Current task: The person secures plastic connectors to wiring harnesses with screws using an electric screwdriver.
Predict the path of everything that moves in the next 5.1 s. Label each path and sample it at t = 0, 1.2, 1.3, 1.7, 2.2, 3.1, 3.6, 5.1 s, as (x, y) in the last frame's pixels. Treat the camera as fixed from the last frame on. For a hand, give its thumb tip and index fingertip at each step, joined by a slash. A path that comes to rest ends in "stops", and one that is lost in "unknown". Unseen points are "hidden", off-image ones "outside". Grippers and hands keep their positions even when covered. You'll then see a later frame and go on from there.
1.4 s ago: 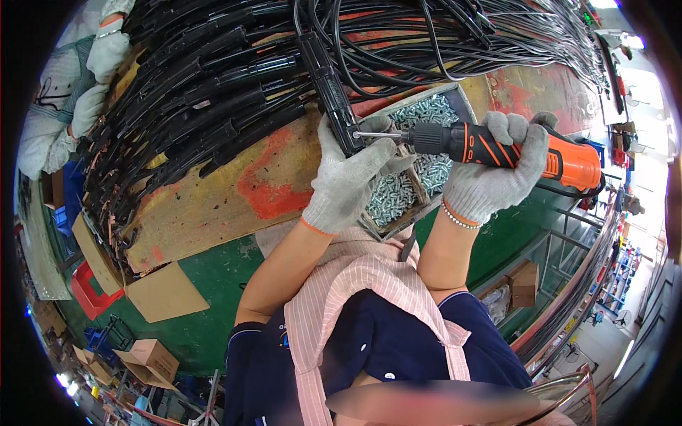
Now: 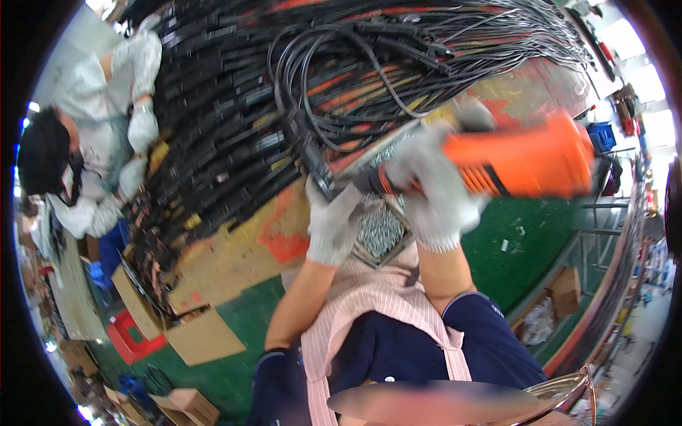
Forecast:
orange and black electric screwdriver: (474, 167) (478, 155) (448, 148) (420, 134) (417, 142) stops
black plastic connector with cable: (261, 199) (261, 199) (261, 199) (261, 199) (261, 199) (265, 203) (271, 200) (208, 294)
left hand: (355, 186)/(333, 163) (357, 97)/(333, 75) (340, 91)/(312, 74) (286, 185)/(269, 169) (185, 268)/(177, 262) (186, 274)/(177, 272) (178, 282)/(172, 276) (196, 330)/(173, 318)
right hand: (429, 156)/(472, 109) (472, 156)/(508, 121) (437, 150)/(471, 105) (418, 132)/(429, 99) (286, 168)/(267, 142) (267, 184)/(248, 167) (283, 196)/(262, 180) (196, 282)/(190, 281)

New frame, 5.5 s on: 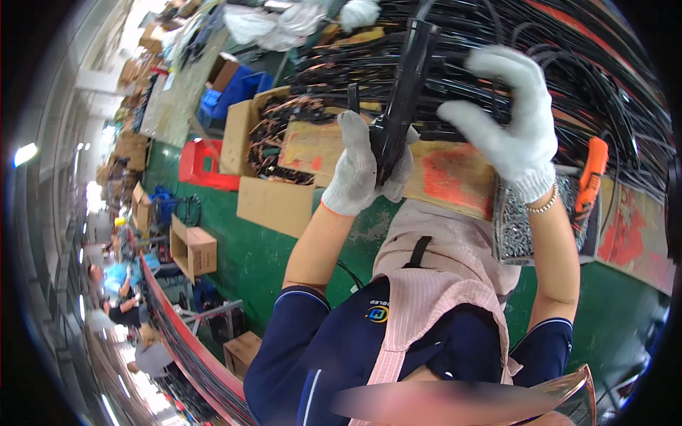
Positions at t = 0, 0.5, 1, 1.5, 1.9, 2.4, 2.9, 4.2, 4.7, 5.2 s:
orange and black electric screwdriver: (587, 190) (587, 190) (586, 187) (616, 258) (608, 287) (600, 273) (607, 277) (603, 275) stops
black plastic connector with cable: (403, 98) (539, 142) (537, 131) (532, 136) (537, 141) stops
left hand: (358, 114)/(425, 145) (522, 180)/(523, 108) (556, 159)/(550, 145) (549, 173)/(538, 163) (552, 178)/(533, 151) (558, 180)/(537, 149) (557, 181)/(534, 144) stops
right hand: (461, 97)/(476, 57) (579, 85)/(572, 77) (573, 202)/(600, 193) (635, 270)/(646, 225) (633, 306)/(656, 285) (614, 264)/(633, 256) (634, 275)/(644, 267) (629, 267)/(634, 260) stops

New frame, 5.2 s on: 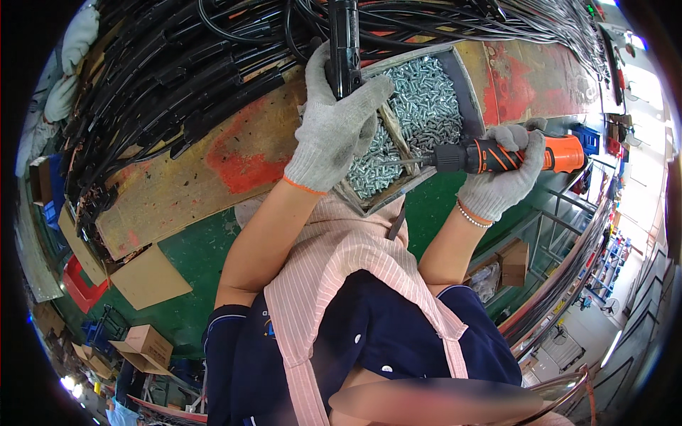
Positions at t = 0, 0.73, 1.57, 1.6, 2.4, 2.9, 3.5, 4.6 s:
orange and black electric screwdriver: (505, 155) (509, 147) (520, 183) (521, 184) (532, 145) (525, 173) (550, 206) (545, 182)
black plastic connector with cable: (344, 48) (346, 66) (347, 63) (348, 62) (341, 51) (333, 67) (347, 65) (331, 42)
left hand: (389, 85)/(336, 54) (291, 77)/(337, 63) (304, 72)/(338, 61) (302, 72)/(337, 61) (354, 78)/(331, 65) (360, 135)/(311, 77) (336, 82)/(356, 77) (363, 108)/(338, 63)
right hand: (540, 140)/(542, 125) (562, 140)/(557, 122) (563, 173)/(566, 163) (560, 173)/(570, 155) (544, 122)/(568, 97) (549, 161)/(569, 138) (583, 212)/(593, 202) (564, 168)/(573, 166)

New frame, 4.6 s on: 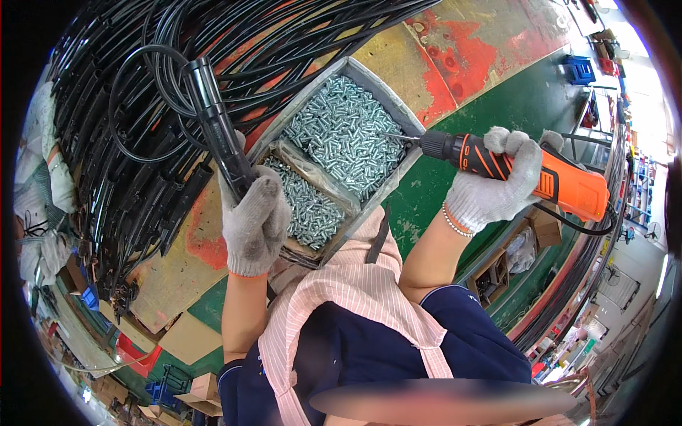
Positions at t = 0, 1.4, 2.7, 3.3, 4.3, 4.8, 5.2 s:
orange and black electric screwdriver: (514, 170) (506, 183) (428, 191) (426, 202) (365, 161) (542, 207) (530, 188)
black plastic connector with cable: (221, 130) (238, 123) (245, 118) (244, 117) (245, 118) (166, 159) outside
left hand: (269, 181)/(243, 138) (295, 163)/(254, 135) (295, 166)/(255, 132) (293, 163)/(255, 134) (294, 162)/(262, 137) (260, 186)/(214, 158) outside
right hand: (532, 147)/(549, 135) (570, 178)/(575, 153) (483, 179)/(528, 103) (482, 195)/(516, 136) (319, 115)/outside (584, 212)/(591, 176) (563, 175)/(571, 158)

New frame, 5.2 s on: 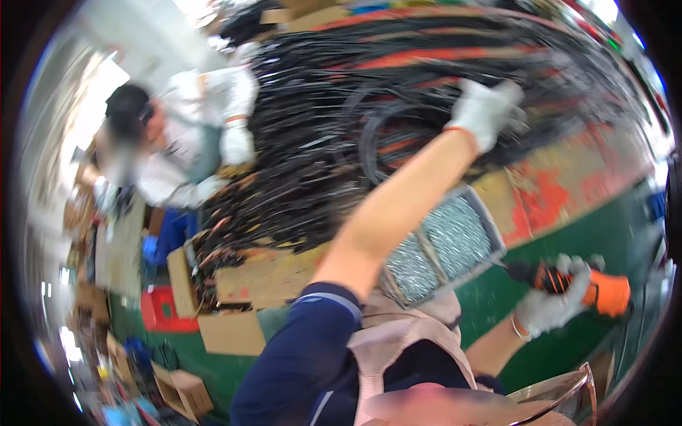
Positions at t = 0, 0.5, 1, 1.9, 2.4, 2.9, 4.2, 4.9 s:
orange and black electric screwdriver: (565, 283) (490, 207) (469, 198) (454, 202) stops
black plastic connector with cable: (338, 233) (338, 233) (338, 233) (346, 242) (350, 240) (343, 221) (275, 252) (359, 248)
left hand: (515, 93)/(504, 97) (405, 201)/(396, 172) (251, 283)/(245, 275) (230, 245)/(214, 227) (261, 268)/(256, 263) (261, 252)/(254, 244) (254, 266)/(289, 255) (344, 234)/(338, 207)
right hand: (584, 267)/(595, 259) (482, 210)/(515, 176) (460, 189)/(471, 157) (357, 246)/(352, 226) (355, 252)/(355, 231) (362, 233)/(364, 217) (290, 254)/(275, 240) (379, 165)/(385, 176)

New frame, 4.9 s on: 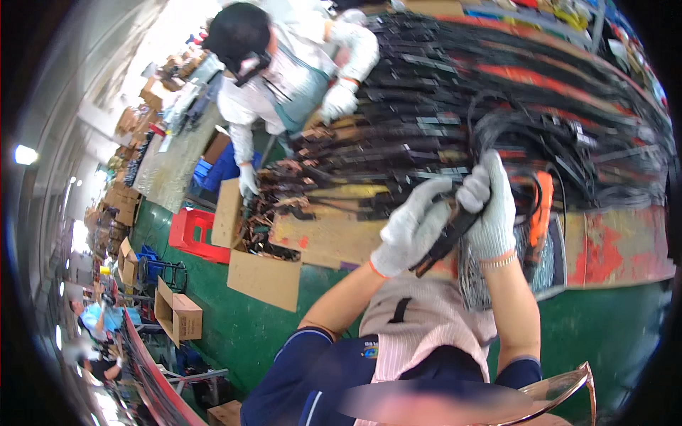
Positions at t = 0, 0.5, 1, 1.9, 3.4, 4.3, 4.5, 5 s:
orange and black electric screwdriver: (538, 220) (538, 220) (538, 220) (549, 225) (562, 272) (572, 283) (572, 281) (560, 253)
black plastic connector with cable: (453, 229) (466, 225) (469, 198) (467, 185) (470, 194) (471, 192) (472, 194) (474, 200)
left hand: (443, 210)/(445, 181) (453, 209)/(463, 189) (470, 231)/(459, 188) (475, 220)/(477, 221) (493, 228)/(484, 207) (486, 219)/(483, 220) (470, 211)/(481, 223) (450, 204)/(480, 216)
right hand: (493, 155)/(496, 168) (502, 149)/(506, 166) (480, 152)/(490, 135) (540, 239)/(559, 223) (573, 265)/(594, 245) (596, 271)/(602, 260) (600, 267)/(602, 257) (587, 237)/(587, 229)

